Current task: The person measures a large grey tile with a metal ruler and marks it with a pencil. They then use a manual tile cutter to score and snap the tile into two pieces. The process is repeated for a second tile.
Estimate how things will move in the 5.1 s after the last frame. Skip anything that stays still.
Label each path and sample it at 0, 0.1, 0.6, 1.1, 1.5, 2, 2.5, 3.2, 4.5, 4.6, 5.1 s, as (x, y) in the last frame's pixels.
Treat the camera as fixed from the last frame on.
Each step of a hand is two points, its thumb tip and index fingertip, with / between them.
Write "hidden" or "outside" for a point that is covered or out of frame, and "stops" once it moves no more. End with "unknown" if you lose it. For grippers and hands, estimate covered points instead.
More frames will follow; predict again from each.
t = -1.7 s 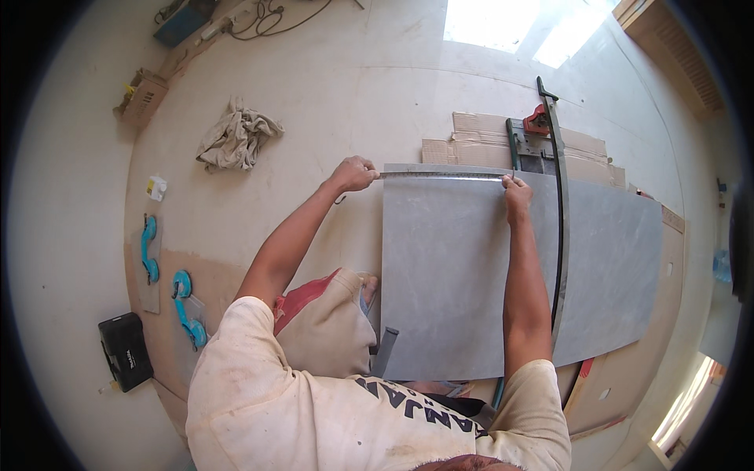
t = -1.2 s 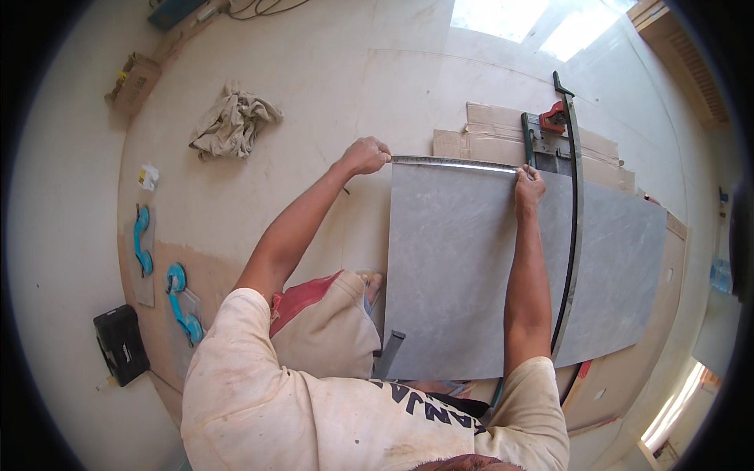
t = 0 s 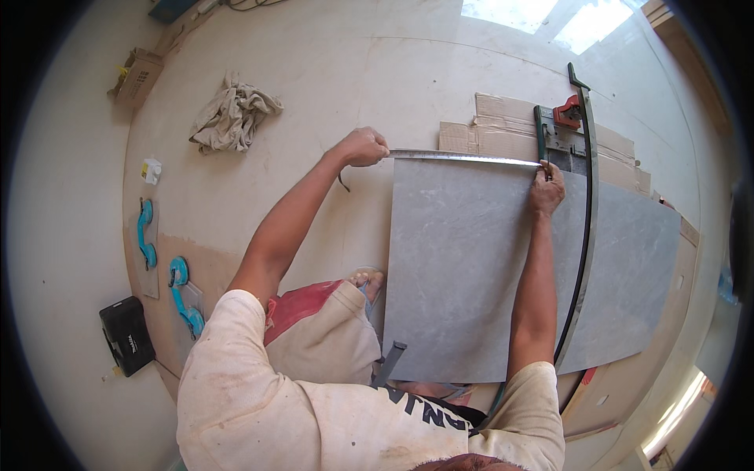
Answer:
right hand: (542, 167)/(542, 161) (543, 167)/(544, 163) (546, 172)/(547, 166) (548, 174)/(549, 168) (547, 175)/(549, 169) (548, 174)/(549, 168) (546, 176)/(546, 171) (546, 178)/(545, 176) (549, 180)/(550, 176) (547, 183)/(550, 179) (546, 183)/(547, 182)

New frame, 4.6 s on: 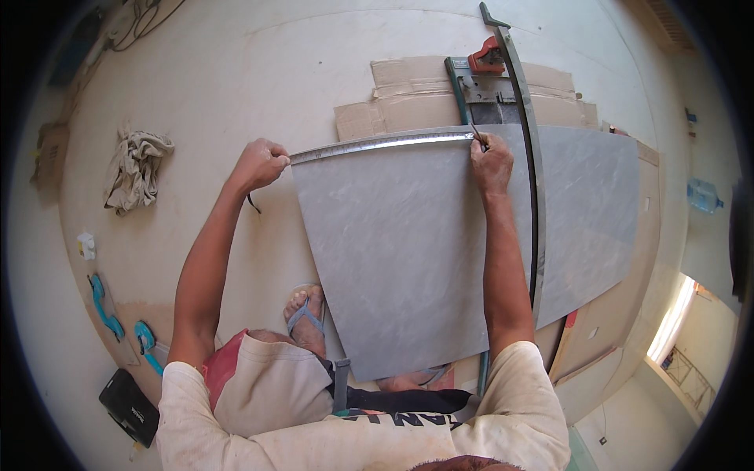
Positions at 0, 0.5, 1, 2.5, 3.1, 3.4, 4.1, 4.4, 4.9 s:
metal tape measure: (375, 142) (374, 144) (377, 142) (375, 131) (375, 129) (377, 127) (371, 125) stops
pencil: (478, 135) (478, 137) (476, 134) (501, 134) (475, 139) (473, 129) (475, 142) stops
right hand: (477, 141)/(479, 136) (475, 142)/(477, 140) (473, 138)/(477, 139) (500, 137)/(500, 127) (476, 145)/(477, 139) (471, 132)/(472, 125) (474, 146)/(475, 139) stops

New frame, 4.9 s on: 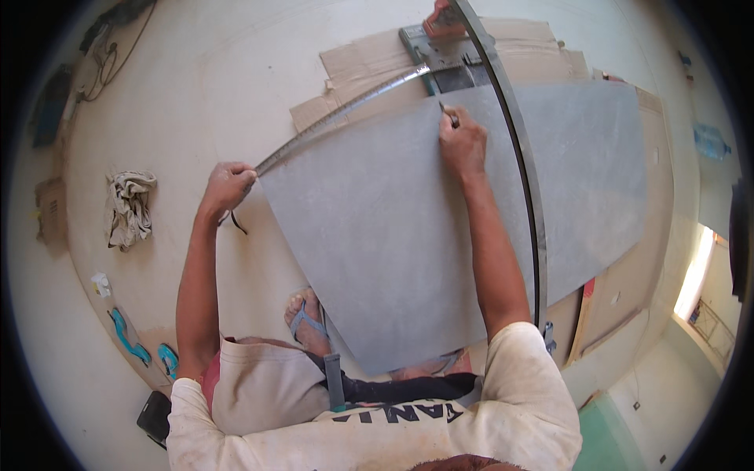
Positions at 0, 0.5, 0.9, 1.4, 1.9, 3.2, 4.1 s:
metal tape measure: (335, 115) (331, 115) (334, 120) (331, 119) (335, 123) (337, 135) (341, 139)
pencil: (447, 112) (438, 104) (445, 117) (440, 108) (461, 107) (454, 103) (457, 116)

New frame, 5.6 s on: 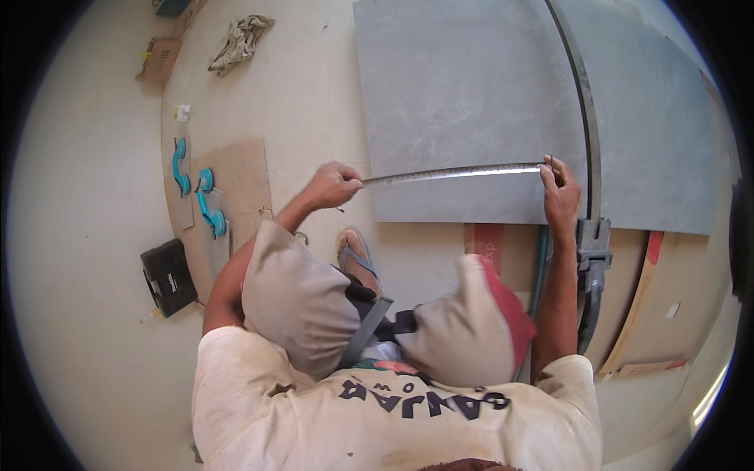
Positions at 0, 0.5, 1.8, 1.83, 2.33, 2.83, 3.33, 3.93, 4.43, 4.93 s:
metal tape measure: (448, 173) (450, 217) stops
pencil: (550, 164) (543, 213) (548, 215) (548, 216) (545, 225) (540, 232) (539, 225) (537, 230) (538, 230) (535, 224)
left hand: (357, 183)/(357, 188) (375, 216)/(375, 220) (376, 219)/(375, 222) (376, 219)/(375, 222) (375, 217)/(368, 222) stops
right hand: (545, 167)/(547, 157) (539, 216)/(545, 207) (543, 218)/(547, 210) (543, 218)/(547, 210) (549, 230)/(552, 223) (540, 237)/(542, 232) (537, 233)/(540, 228) stops

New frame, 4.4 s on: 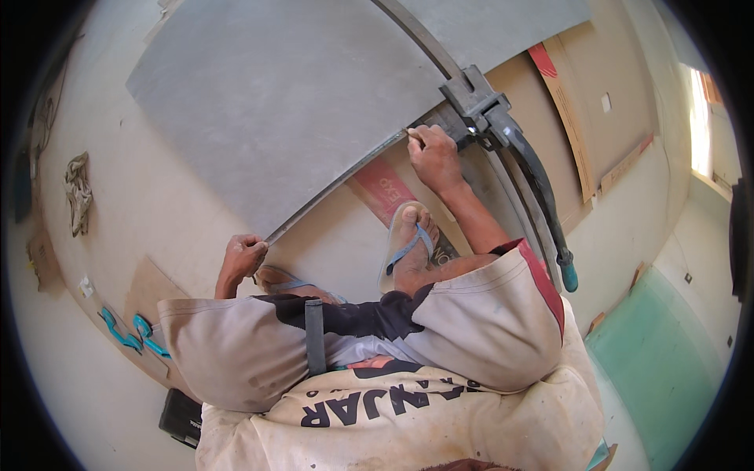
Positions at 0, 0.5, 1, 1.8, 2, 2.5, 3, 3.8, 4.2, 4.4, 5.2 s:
metal tape measure: (335, 184) (330, 186) (331, 191) (331, 189) (327, 190) (333, 188) (252, 162) (245, 202) (247, 230) (250, 231) (235, 242)
left hand: (265, 245)/(263, 254) (264, 245)/(263, 254) (265, 245)/(263, 254) (264, 245)/(263, 255) (265, 247)/(264, 257) (265, 244)/(263, 253) (253, 236)/(258, 239) (251, 232)/(256, 234) (252, 233)/(256, 234) (252, 232)/(256, 234) (233, 226)/(237, 222)

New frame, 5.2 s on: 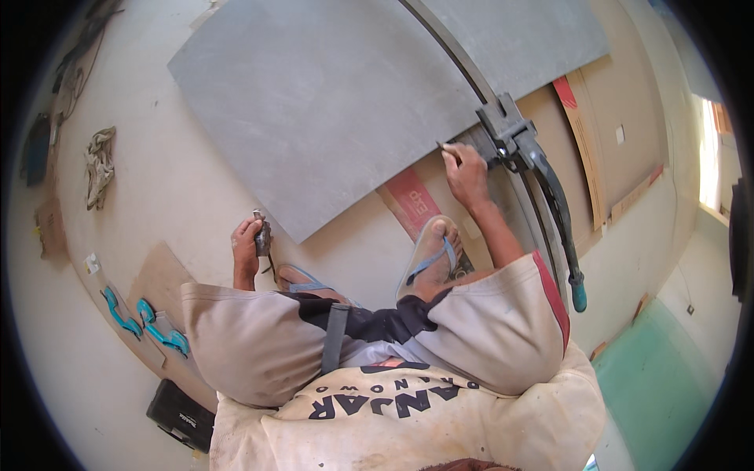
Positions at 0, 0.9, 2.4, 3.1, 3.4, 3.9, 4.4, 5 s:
metal tape measure: (262, 237) (233, 227) stops
pencil: (443, 146) (431, 206) (423, 207) stops
large grey tile: (383, 73) (372, 44) (391, 39) (402, 37) (410, 19) (407, 19) (403, 21) (399, 22)
left hand: (258, 222)/(263, 219) (239, 140)/(238, 144) (229, 142)/(222, 164) unknown
right hand: (445, 153)/(445, 147) (435, 211)/(442, 210) (531, 78)/(530, 91) (541, 61)/(537, 70) (545, 57)/(540, 62) (542, 61)/(541, 67) (538, 65)/(531, 72) (537, 61)/(534, 74)

